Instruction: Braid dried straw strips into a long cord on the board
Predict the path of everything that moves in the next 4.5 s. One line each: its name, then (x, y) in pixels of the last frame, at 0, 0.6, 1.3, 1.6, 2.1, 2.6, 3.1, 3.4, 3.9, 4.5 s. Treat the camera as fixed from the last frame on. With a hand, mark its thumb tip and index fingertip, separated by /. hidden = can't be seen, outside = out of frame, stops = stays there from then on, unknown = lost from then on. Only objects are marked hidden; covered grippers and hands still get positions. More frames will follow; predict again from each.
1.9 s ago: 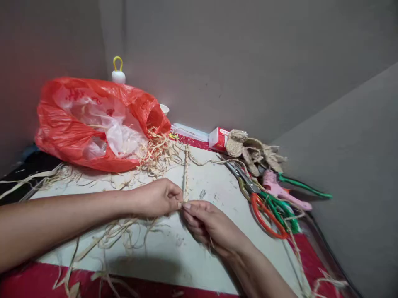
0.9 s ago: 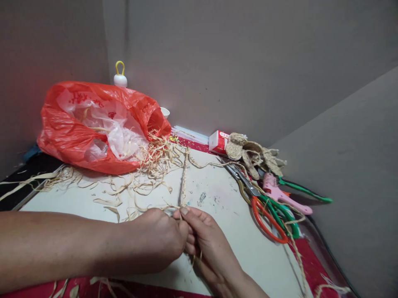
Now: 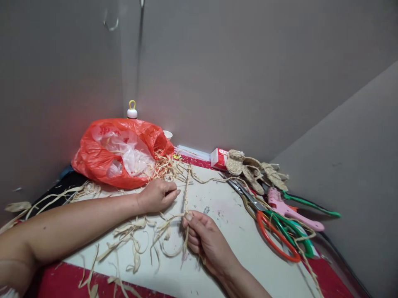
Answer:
braided straw cord: (187, 199) (189, 206) (191, 206) (190, 206) (189, 203) (187, 207) (187, 207) (187, 207) (186, 209) (185, 210)
bunch of loose straw strips: (163, 172) (163, 172) (163, 172) (163, 172) (166, 181) (158, 188) (158, 194) (157, 188) (174, 185) (171, 191)
red plastic bag: (122, 151) (122, 151) (122, 151) (122, 151) (122, 151) (122, 151) (130, 161) (125, 166) stops
left hand: (178, 193)/(167, 199) (182, 194)/(174, 199) outside outside (142, 247)/(135, 237) (136, 168)/(138, 171) (90, 185)/(85, 176) (98, 200)/(95, 196) (146, 196)/(163, 195) (51, 216)/(26, 219)
right hand: (186, 213)/(187, 227) (184, 221)/(185, 229) (186, 220)/(188, 227) (186, 219)/(187, 228) (184, 218)/(186, 228) (183, 219)/(184, 229) (183, 220)/(183, 228) (182, 220)/(183, 230) (182, 222)/(184, 232) (181, 224)/(182, 234)

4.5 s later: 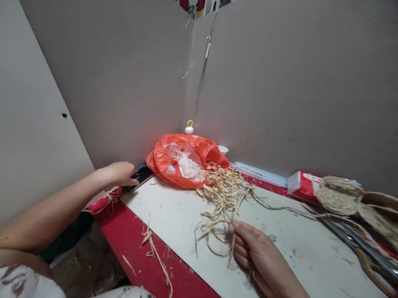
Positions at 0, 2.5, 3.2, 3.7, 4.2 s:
braided straw cord: (237, 211) (243, 205) (245, 205) (241, 207) (240, 207)
bunch of loose straw strips: (223, 190) (223, 167) (225, 168) (226, 169) (222, 168)
left hand: (139, 182)/(129, 180) (212, 187)/(219, 186) unknown
right hand: (230, 220)/(231, 234) (241, 217)/(246, 232) (242, 217)/(246, 232) (238, 218)/(244, 236) (238, 219)/(243, 235)

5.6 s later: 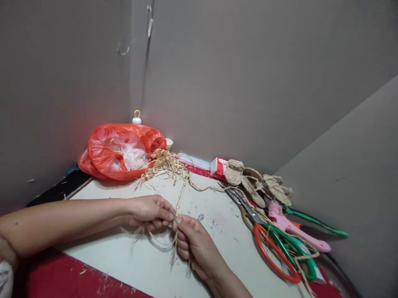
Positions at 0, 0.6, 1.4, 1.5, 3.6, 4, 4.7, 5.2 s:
left hand: (181, 219)/(176, 227) (176, 223)/(173, 226) (182, 223)/(172, 230) (182, 223)/(173, 230) (181, 214)/(172, 226) (182, 219)/(172, 229) (179, 226)/(171, 234) (178, 227)/(173, 234)
right hand: (175, 216)/(177, 230) (176, 221)/(180, 235) (179, 226)/(180, 241) (181, 225)/(186, 241) unknown

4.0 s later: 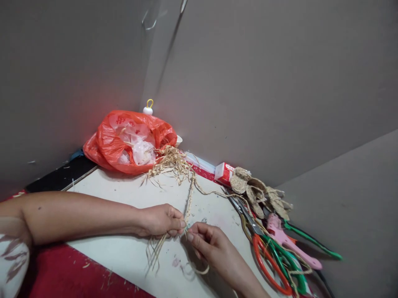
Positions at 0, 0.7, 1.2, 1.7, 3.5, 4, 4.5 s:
left hand: (194, 226)/(180, 232) (187, 230)/(177, 236) (186, 230)/(179, 237) (185, 229)/(179, 236) (184, 230)/(180, 238) (184, 230)/(179, 239) (181, 232)/(180, 239)
right hand: (186, 231)/(194, 246) (206, 174)/(205, 177) (177, 145)/(178, 142) (180, 151)/(173, 140) (182, 160)/(176, 153) unknown

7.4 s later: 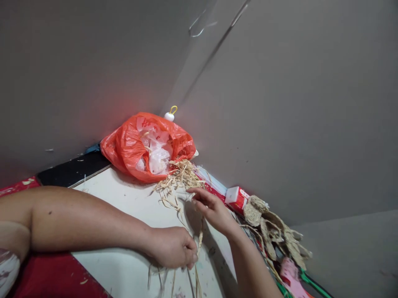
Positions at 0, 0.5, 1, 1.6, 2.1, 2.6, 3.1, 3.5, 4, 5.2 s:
braided straw cord: (201, 237) (201, 234) (200, 233) (201, 232) (200, 231) (203, 233) (208, 231) stops
single straw strip: hidden hidden hidden (211, 177) (212, 196) (261, 252) outside outside (192, 291) (183, 276)
left hand: (189, 259)/(189, 269) (192, 259)/(189, 269) (192, 257)/(187, 266) (192, 258)/(189, 267) (193, 258)/(188, 268) (202, 257)/(192, 266) (211, 261)/(201, 270) (211, 260)/(194, 269) (214, 258)/(197, 263) (211, 258)/(196, 263)
right hand: (194, 201)/(188, 196) (206, 189)/(202, 186) (204, 182)/(203, 173) (215, 172)/(207, 172) (209, 178)/(204, 177) (251, 212)/(243, 218) (210, 280)/outside (200, 259)/(192, 289) (201, 253)/(192, 286) (203, 259)/(196, 274)

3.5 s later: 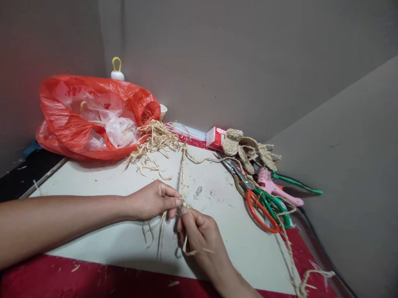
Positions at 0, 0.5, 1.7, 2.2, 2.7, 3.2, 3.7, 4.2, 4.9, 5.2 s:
single straw strip: (185, 240) (176, 234) (167, 227) (196, 207) (200, 200) (205, 211) (223, 231) (203, 234) (186, 233) (181, 229)
left hand: (188, 203)/(175, 217) (189, 200)/(178, 211) (188, 201)/(176, 211) (186, 197)/(182, 208) (185, 199)/(176, 214) (183, 197)/(180, 208) (186, 201)/(181, 212) (186, 200)/(175, 214) (184, 200)/(178, 211) (183, 201)/(175, 211)
right hand: (180, 207)/(180, 232) (178, 201)/(177, 230) (181, 205)/(180, 219) (196, 207)/(199, 221) (185, 200)/(181, 211) (214, 202)/(218, 214) (202, 198)/(206, 203) (189, 209)/(188, 209) (184, 207)/(183, 211) (182, 205)/(180, 195)

